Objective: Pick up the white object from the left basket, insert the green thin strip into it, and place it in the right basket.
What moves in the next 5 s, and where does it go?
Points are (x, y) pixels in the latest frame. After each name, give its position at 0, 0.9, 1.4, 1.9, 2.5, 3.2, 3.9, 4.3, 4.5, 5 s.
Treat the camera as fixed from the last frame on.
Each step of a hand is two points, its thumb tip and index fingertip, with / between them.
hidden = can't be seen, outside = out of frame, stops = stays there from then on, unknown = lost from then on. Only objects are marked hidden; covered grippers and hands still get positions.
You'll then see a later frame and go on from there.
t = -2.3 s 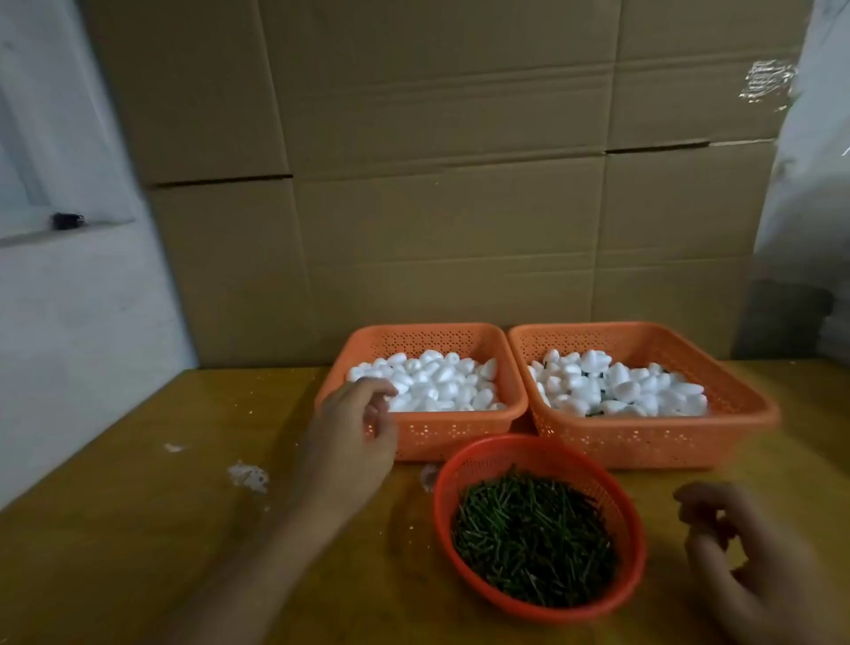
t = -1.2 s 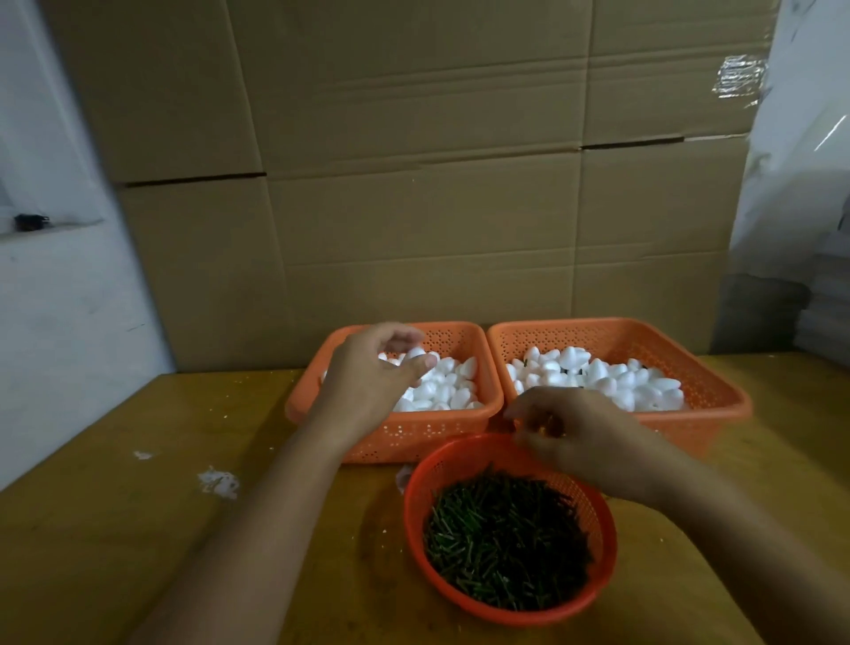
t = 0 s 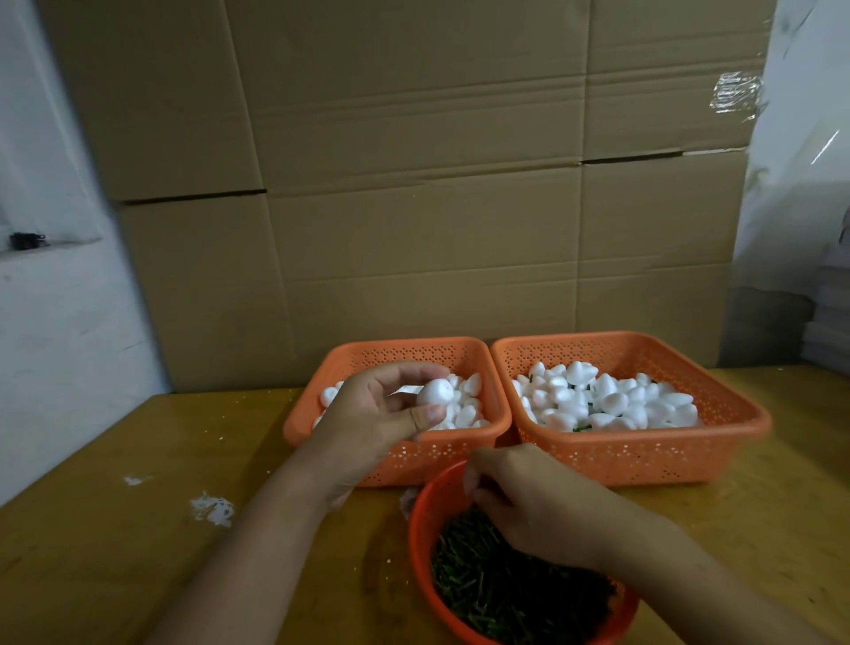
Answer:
white foam bud: (436, 394) (415, 381) (417, 377) (422, 373) (434, 379) (456, 395) (458, 401) (454, 386) (470, 379) (463, 386)
left hand: (456, 411)/(454, 377) (442, 396)/(435, 359) (422, 368)/(424, 356) (418, 362)/(431, 370) (435, 389)/(436, 363) (458, 408)/(456, 375) (463, 414)/(459, 386) (461, 396)/(452, 359) (465, 388)/(455, 356) (463, 387)/(470, 368)
right hand: (476, 489)/(465, 497) (478, 515)/(454, 510) (462, 507)/(448, 508) (488, 405)/(478, 391) (497, 382)/(492, 384) (492, 386)/(482, 396) (484, 386)/(476, 415) (473, 396)/(465, 426) (466, 410)/(460, 427) (462, 415)/(455, 438)

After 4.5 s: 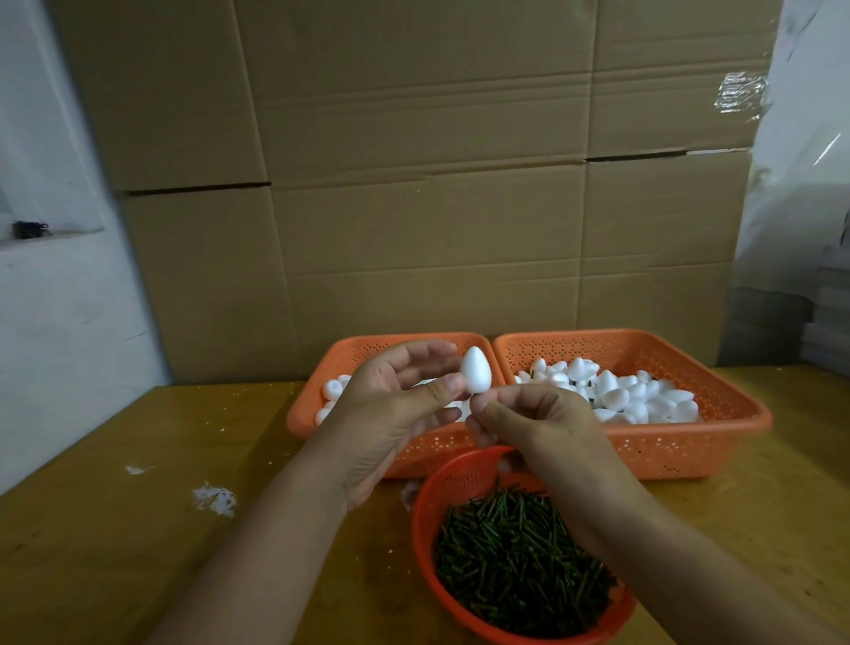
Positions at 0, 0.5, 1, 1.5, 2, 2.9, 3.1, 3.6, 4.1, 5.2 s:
white foam bud: (475, 370) (468, 377) (477, 368) (470, 380) (477, 370) (463, 365) (464, 367) (565, 345) hidden hidden
left hand: (471, 378)/(460, 348) (469, 377)/(475, 360) (470, 374)/(479, 349) (482, 392)/(480, 353) (475, 365)/(477, 345) (459, 366)/(468, 352) (460, 371)/(468, 353) (405, 356)/(409, 339) (396, 392)/(404, 379) (420, 341)/(426, 335)
right hand: (470, 401)/(465, 418) (467, 405)/(460, 429) (474, 397)/(468, 416) (463, 405)/(466, 435) (472, 398)/(469, 421) (466, 393)/(457, 416) (469, 393)/(458, 414) (558, 369)/(551, 374) (497, 433)/(487, 434) (487, 549)/(455, 512)

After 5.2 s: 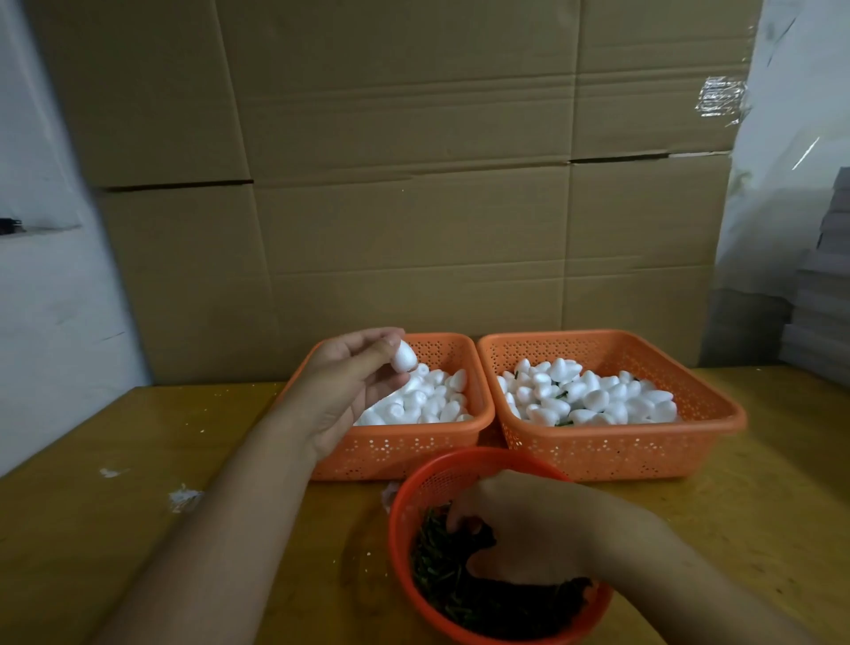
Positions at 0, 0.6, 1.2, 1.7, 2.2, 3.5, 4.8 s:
white foam bud: (402, 355) (419, 349) (416, 354) (415, 363) (404, 342) (408, 341) (419, 343)
left hand: (399, 341)/(406, 335) (428, 365)/(428, 330) (426, 368)/(429, 332) (425, 383)/(431, 346) (401, 330)/(418, 319) (399, 325)/(424, 333) (420, 340)/(428, 326)
right hand: (464, 550)/(434, 514) (451, 530)/(433, 505) (488, 494)/(460, 499) (472, 538)/(449, 506) (472, 531)/(446, 513) (482, 526)/(460, 525) (503, 353)/(496, 348)

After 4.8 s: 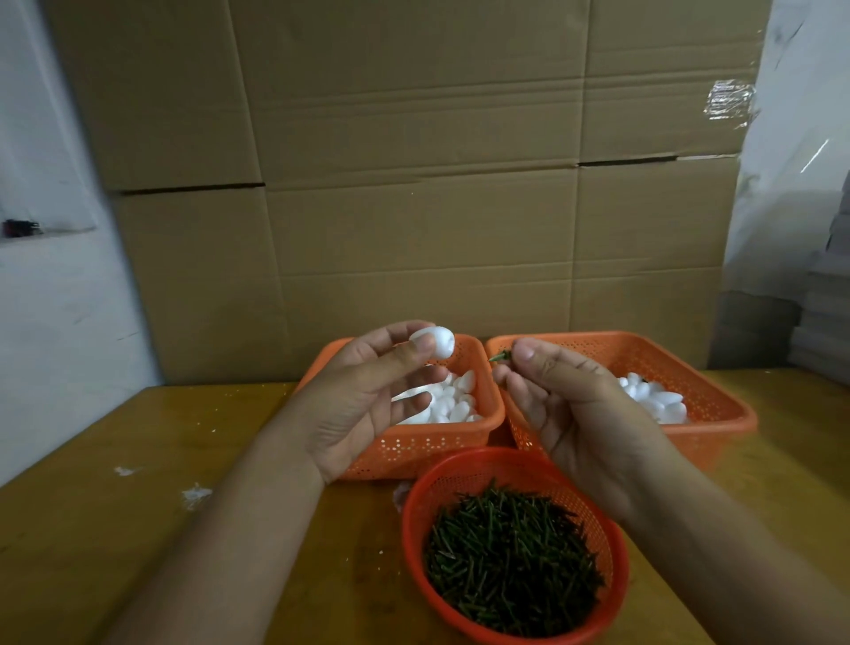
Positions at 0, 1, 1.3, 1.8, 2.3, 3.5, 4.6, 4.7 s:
white foam bud: (434, 343) (463, 363) (466, 363) (459, 358) (473, 356) (473, 356) (526, 361) (559, 347)
thin green stem: (501, 356) (491, 360) (490, 362) (480, 374) hidden hidden (526, 370) (556, 355)
left hand: (436, 341)/(441, 327) (465, 380)/(462, 350) (473, 376)/(464, 350) (467, 366)/(453, 334) (467, 365)/(463, 338) (473, 372)/(469, 337) (404, 333)/(420, 338) (379, 326)/(400, 329)
right hand: (518, 353)/(510, 349) (502, 360)/(496, 360) (498, 362)/(492, 365) (485, 376)/(476, 389) (467, 389)/(467, 397) (466, 381)/(466, 407) (522, 377)/(516, 389) (550, 357)/(547, 369)

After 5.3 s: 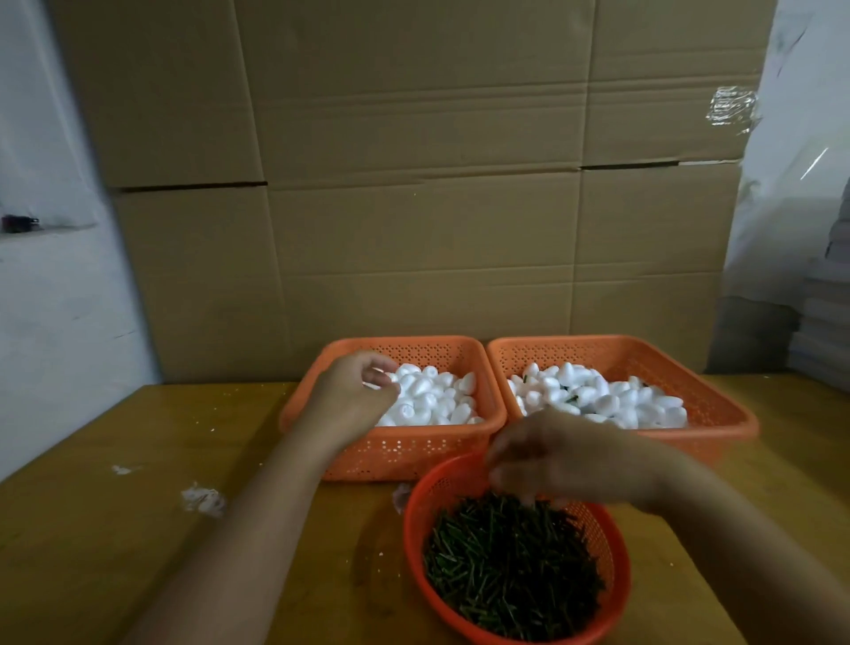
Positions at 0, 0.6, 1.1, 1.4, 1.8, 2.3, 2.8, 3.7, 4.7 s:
white foam bud: hidden hidden (432, 360) (426, 356) (427, 361) (435, 379) (426, 372) (433, 356) (432, 357)
left hand: (395, 384)/(401, 369) (407, 401)/(413, 385) (439, 381)/(436, 351) (435, 370)/(439, 339) (431, 357)/(441, 356) (448, 382)/(441, 364) (433, 355)/(444, 362) (432, 342)/(447, 349) (434, 351)/(446, 349)
right hand: (490, 470)/(482, 471) (484, 555)/(458, 507) (478, 551)/(455, 509) (479, 550)/(455, 508) (483, 536)/(470, 519) (487, 528)/(479, 525) (482, 512)/(478, 522) (466, 483)/(452, 478) (492, 429)/(484, 415)

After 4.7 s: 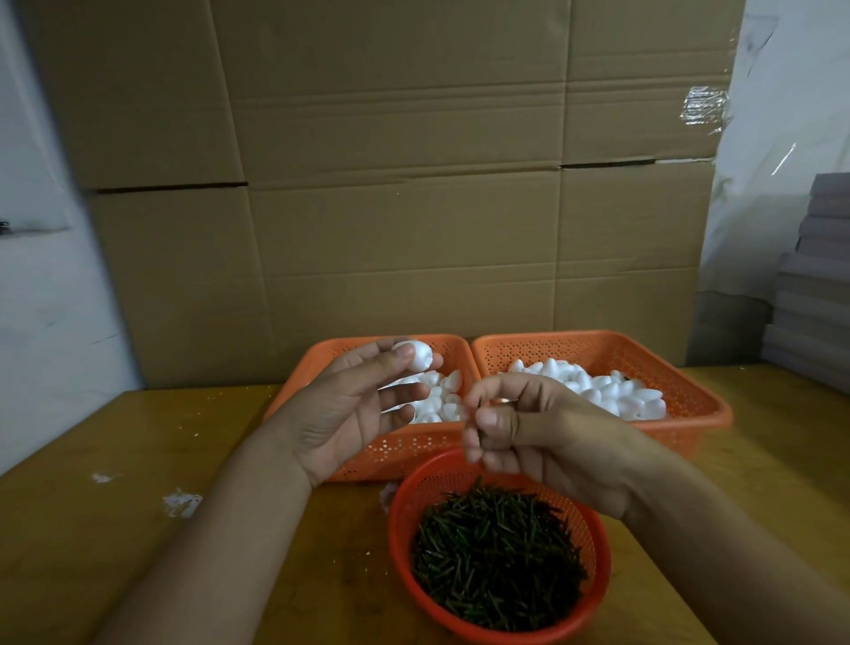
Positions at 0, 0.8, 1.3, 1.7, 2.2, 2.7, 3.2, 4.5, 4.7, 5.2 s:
white foam bud: (414, 355) (418, 356) (427, 356) (432, 367) (443, 374) (446, 377) (454, 366) stops
thin green stem: (481, 408) (465, 428) (479, 356) (465, 365) (470, 370) (468, 375) hidden hidden hidden hidden
left hand: (416, 349)/(429, 348) (426, 353)/(430, 351) (421, 362)/(430, 347) (433, 377)/(434, 353) (452, 384)/(448, 361) (456, 388)/(448, 361) (451, 379)/(450, 339) (451, 375)/(465, 356) (450, 365)/(463, 344) (456, 375)/(458, 350)
right hand: (474, 425)/(466, 411) (463, 427)/(462, 427) (492, 358)/(481, 361) (485, 362)/(480, 372) (480, 367)/(475, 379) (475, 374)/(469, 387) (450, 400)/(443, 411) (457, 396)/(446, 418) stops

